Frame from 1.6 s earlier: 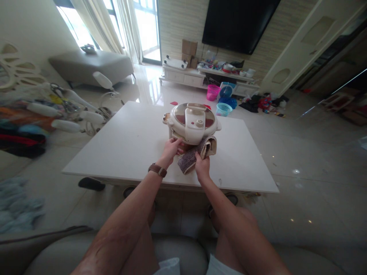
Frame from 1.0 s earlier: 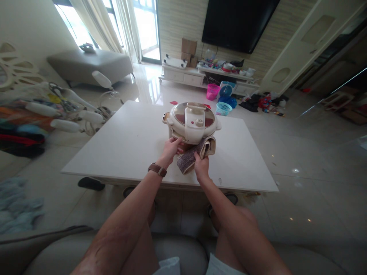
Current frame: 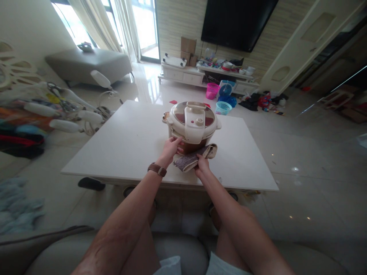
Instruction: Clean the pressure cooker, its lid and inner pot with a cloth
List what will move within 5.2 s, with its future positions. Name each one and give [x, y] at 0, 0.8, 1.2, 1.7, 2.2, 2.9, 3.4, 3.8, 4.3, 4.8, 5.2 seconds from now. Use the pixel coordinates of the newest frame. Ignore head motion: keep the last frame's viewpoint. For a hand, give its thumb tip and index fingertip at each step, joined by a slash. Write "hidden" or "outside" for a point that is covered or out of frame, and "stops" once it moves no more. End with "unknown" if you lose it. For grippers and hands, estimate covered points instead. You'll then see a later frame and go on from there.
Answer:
brown patterned cloth: [195, 158] [226, 147] [225, 146] [211, 147] [209, 154] [206, 155] [186, 171] [152, 139] [187, 126] [171, 133] [183, 154]
beige pressure cooker body: [191, 144] [191, 143] [189, 147] [180, 151] [185, 151] [197, 145] stops
round pressure cooker lid: [193, 120] [193, 120] [190, 122] [180, 125] [186, 124] [199, 121] stops
left hand: [183, 137]/[181, 141] [186, 137]/[190, 141] [175, 138]/[178, 142] [157, 141]/[159, 142] unknown
right hand: [196, 153]/[198, 152] [226, 144]/[228, 142] [225, 143]/[227, 141] [208, 138]/[210, 137] [206, 144]/[209, 143] [209, 146]/[210, 146] [195, 158]/[195, 157] [205, 150]/[207, 152] [208, 145]/[207, 149] stops

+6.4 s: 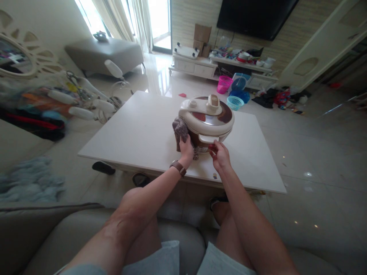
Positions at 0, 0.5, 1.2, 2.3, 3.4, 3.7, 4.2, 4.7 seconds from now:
brown patterned cloth: [182, 134] [193, 145] [190, 112] [166, 114] [265, 126] [212, 124] [223, 124] [212, 137]
beige pressure cooker body: [205, 140] [207, 139] [207, 139] [207, 139] [200, 136] [197, 136] [196, 136] [193, 135]
left hand: [188, 133]/[186, 129] [202, 147]/[201, 144] [199, 129]/[198, 118] [153, 113]/[164, 109] [206, 136]/[206, 147] [206, 136]/[207, 139] [208, 137]/[207, 143] [206, 138]/[204, 141]
right hand: [213, 138]/[215, 144] [213, 138]/[215, 144] [225, 142]/[225, 141] [228, 142]/[228, 143] [256, 128]/[266, 121] [212, 138]/[204, 123] [226, 133]/[226, 121] [210, 149]/[209, 136]

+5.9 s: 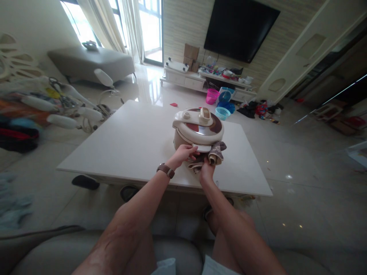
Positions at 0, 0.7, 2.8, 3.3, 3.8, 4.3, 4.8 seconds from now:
brown patterned cloth: [211, 157] [218, 151] [224, 169] [222, 171] stops
beige pressure cooker body: [196, 146] [197, 147] [182, 157] [183, 155] [184, 153] [186, 151] [186, 151]
round pressure cooker lid: [200, 125] [200, 125] [183, 133] [185, 129] [188, 131] stops
left hand: [200, 146]/[198, 153] [200, 146]/[195, 154] [153, 138]/[155, 142] unknown
right hand: [205, 155]/[206, 155] [212, 151]/[213, 151] [234, 160]/[242, 158] [194, 125]/[194, 117] [178, 117]/[187, 114] [180, 114]/[186, 113] [180, 114]/[187, 113]

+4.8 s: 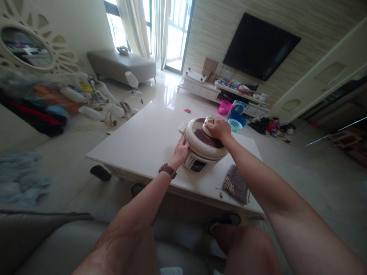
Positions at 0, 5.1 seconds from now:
beige pressure cooker body: [204, 158] [212, 133]
round pressure cooker lid: [207, 137] [218, 173]
left hand: [189, 141]/[187, 132] [196, 166]/[197, 160]
right hand: [205, 123]/[210, 122] [263, 184]/[280, 201]

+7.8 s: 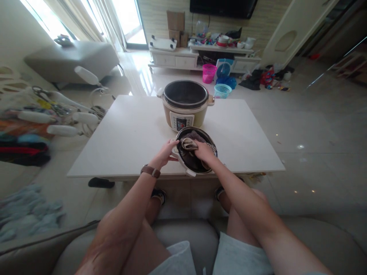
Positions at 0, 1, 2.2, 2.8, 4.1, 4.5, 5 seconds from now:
right hand: [195, 149]/[190, 141] [192, 151]/[184, 144] [194, 144]/[190, 140] [193, 155]/[182, 150] [198, 155]/[189, 148] [195, 149]/[187, 143] [196, 148]/[191, 143]

